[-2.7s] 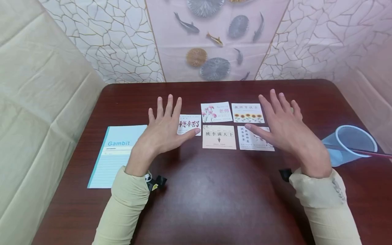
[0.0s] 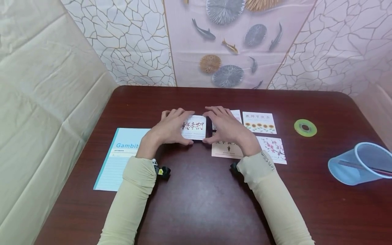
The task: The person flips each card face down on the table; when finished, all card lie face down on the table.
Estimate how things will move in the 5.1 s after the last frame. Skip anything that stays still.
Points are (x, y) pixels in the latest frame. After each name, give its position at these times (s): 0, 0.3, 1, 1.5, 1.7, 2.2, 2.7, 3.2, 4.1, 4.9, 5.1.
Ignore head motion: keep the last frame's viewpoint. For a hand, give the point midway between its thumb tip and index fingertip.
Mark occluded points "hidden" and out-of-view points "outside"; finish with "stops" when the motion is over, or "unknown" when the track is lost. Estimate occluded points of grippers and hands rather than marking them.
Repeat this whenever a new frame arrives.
white card with red calligraphy: (193, 128) (192, 125) (194, 116) (192, 128) (192, 130) stops
beige card with dark lettering: (227, 146) (227, 146) (227, 146) (227, 146) (227, 146) (227, 146) (229, 146) (229, 146) (220, 139) (223, 129) (225, 129)
left hand: (198, 127) (203, 124) (195, 112) (186, 126) (186, 128) (203, 130) (225, 146) (222, 146) (229, 139) (224, 120) (223, 119)
right hand: (207, 128) (206, 126) (209, 125) (211, 129) (211, 130) (227, 131) (244, 144) (244, 144) (233, 140) (232, 136) (234, 136)

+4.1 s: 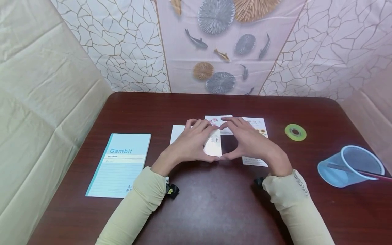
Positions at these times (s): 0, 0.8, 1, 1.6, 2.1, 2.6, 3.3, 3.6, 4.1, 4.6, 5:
beige card with dark lettering: (212, 143) (215, 133) (216, 132) (223, 145) (222, 151) stops
plum blossom card: (257, 155) (257, 155) (257, 155) (257, 155) (257, 155) (257, 155) (266, 155) (260, 146) (251, 139) (247, 137) (249, 132)
left hand: (221, 143) (215, 124) (214, 124) (212, 143) (211, 149) (239, 151) (254, 153) (250, 146) (250, 140) (252, 139) (258, 131)
right hand: (225, 143) (224, 139) (226, 140) (241, 145) (240, 150) (261, 149) (267, 152) (267, 147) (260, 141) (258, 138) (256, 138)

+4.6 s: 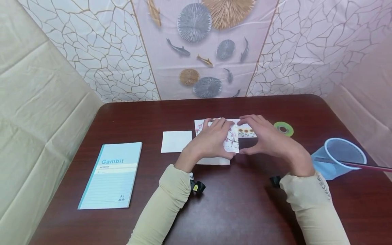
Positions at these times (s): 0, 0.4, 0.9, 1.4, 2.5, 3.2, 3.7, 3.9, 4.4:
plum blossom card: (230, 137) (231, 132) (245, 135) (247, 150) (245, 154) stops
left hand: (238, 139) (242, 131) (239, 132) (236, 150) (202, 129) (204, 121) (204, 122) (207, 125) (212, 127)
right hand: (243, 138) (241, 137) (254, 139) (259, 150) (225, 128) (226, 126) (223, 126) (219, 127) (215, 127)

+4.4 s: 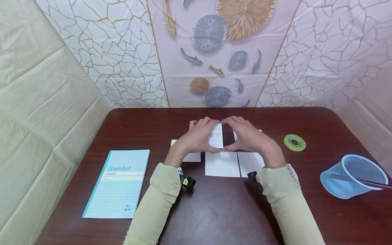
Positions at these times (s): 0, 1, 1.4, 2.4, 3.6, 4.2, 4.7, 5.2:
pink carnation card: (214, 135) (220, 124) (218, 133) (220, 141) stops
sunflower card: (248, 140) (248, 140) (248, 140) (248, 140) (253, 138) (254, 134) (245, 132) (242, 131)
left hand: (222, 136) (222, 120) (212, 132) (215, 136) (243, 133) stops
right hand: (226, 136) (227, 135) (236, 136) (243, 136) (263, 137) (265, 137) (255, 134) (252, 133)

